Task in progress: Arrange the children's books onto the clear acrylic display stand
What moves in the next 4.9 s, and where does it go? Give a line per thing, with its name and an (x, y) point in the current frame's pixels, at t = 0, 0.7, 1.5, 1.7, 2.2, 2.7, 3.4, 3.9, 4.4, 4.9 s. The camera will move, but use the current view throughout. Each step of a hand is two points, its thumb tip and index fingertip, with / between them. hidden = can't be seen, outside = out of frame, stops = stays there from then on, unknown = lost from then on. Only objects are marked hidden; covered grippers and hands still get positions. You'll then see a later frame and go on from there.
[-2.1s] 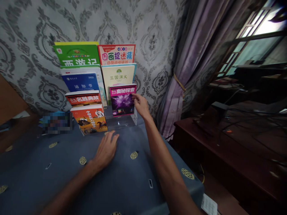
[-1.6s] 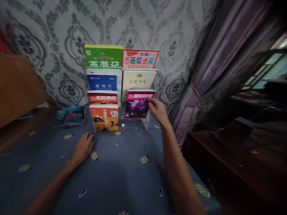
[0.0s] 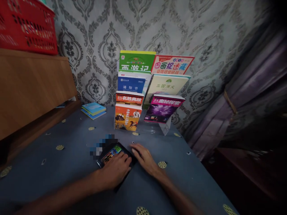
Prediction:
dark blue Earth encyclopedia book: (115, 161) (113, 160) (112, 160) (115, 158) (120, 153) (123, 154) (121, 151) (120, 151) (118, 151) (118, 152)
left hand: (130, 166)/(131, 161) (105, 139)/(110, 135) (103, 140)/(111, 137) (104, 140)/(111, 138) (101, 146)/(109, 138) (106, 149)/(112, 142) (112, 150)/(120, 144) (122, 158)/(126, 148) (111, 167)/(115, 150) (111, 167)/(114, 158)
right hand: (133, 150)/(128, 145) (124, 158)/(121, 151) (110, 166)/(118, 149) (122, 170)/(122, 157) (133, 169)/(127, 160) (107, 153)/(106, 147) (130, 161)/(132, 147) (132, 161)/(132, 148) (129, 161)/(130, 150) (130, 166)/(127, 159)

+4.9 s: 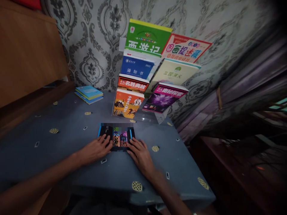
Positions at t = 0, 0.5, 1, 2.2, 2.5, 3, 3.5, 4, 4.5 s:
dark blue Earth encyclopedia book: (117, 137) (116, 135) (115, 136) (116, 146) stops
left hand: (110, 150)/(112, 142) (119, 148)/(125, 141) (118, 148)/(120, 145) (103, 138)/(106, 132) (103, 140)/(107, 132) (109, 139)/(110, 132) (126, 143)/(130, 137) (127, 157)/(134, 156) (110, 124)/(113, 124)
right hand: (128, 150)/(125, 143) (127, 150)/(125, 143) (126, 147)/(122, 145) (114, 136)/(112, 130) (97, 136)/(101, 127) (124, 127)/(120, 124) (127, 123)/(121, 122) (125, 125)/(120, 123) (107, 137)/(113, 127)

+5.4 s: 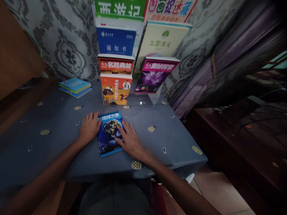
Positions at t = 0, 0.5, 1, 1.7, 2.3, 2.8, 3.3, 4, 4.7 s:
dark blue Earth encyclopedia book: (111, 133) (114, 134) (113, 134) (114, 134) (116, 123) (115, 124) (116, 113) (141, 102) (163, 81)
left hand: (101, 120)/(99, 113) (102, 128)/(99, 120) (102, 128)/(99, 120) (104, 119)/(104, 119) (97, 112)/(103, 116) (99, 128)/(98, 130) (104, 119)/(100, 124) (128, 105)/(120, 109) (149, 79)/(145, 81)
right hand: (116, 138)/(117, 125) (100, 117)/(98, 115) (118, 124)/(115, 118) (124, 135)/(125, 121) (128, 130)/(126, 122) (133, 123)/(132, 123) (131, 108)/(134, 108) (156, 98)/(160, 101) (181, 80)/(178, 84)

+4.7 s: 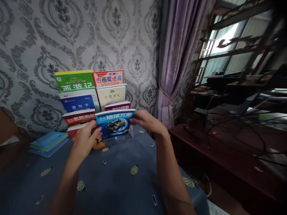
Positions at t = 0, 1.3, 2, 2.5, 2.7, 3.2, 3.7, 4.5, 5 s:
dark blue Earth encyclopedia book: (115, 124) (120, 116) stops
left hand: (102, 127)/(102, 128) (107, 117)/(108, 117) (108, 121)/(108, 118) (112, 123)/(109, 120) (112, 123)/(109, 120) (111, 123)/(108, 120) (110, 123)/(108, 119) stops
right hand: (129, 120)/(129, 123) (131, 111)/(130, 110) (128, 114)/(125, 110) stops

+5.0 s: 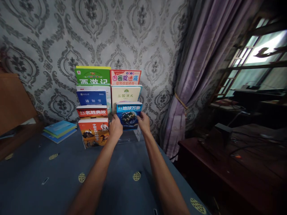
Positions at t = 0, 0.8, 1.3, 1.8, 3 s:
left hand: (116, 122)/(118, 118) (119, 123)/(118, 118) (121, 124)/(117, 116) (120, 124)/(116, 116) (94, 153)/(100, 149)

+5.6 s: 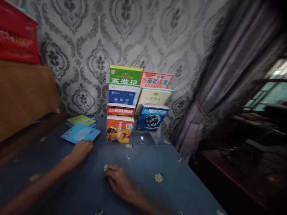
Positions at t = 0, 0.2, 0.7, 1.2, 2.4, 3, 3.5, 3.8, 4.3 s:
light blue paperback with girl on cover: (81, 134) (80, 150) (84, 165) (104, 178) (91, 197) (91, 196) (90, 189) (94, 184) (102, 176)
left hand: (87, 149)/(91, 147) (91, 153)/(94, 148) (81, 152)/(84, 147) unknown
right hand: (109, 179)/(103, 181) (109, 178)/(102, 182) (110, 176)/(103, 175) (84, 181)/(85, 165) (109, 185)/(112, 166) outside/(108, 191) (114, 211)/(105, 200) (115, 203)/(113, 183) (120, 182)/(115, 176)

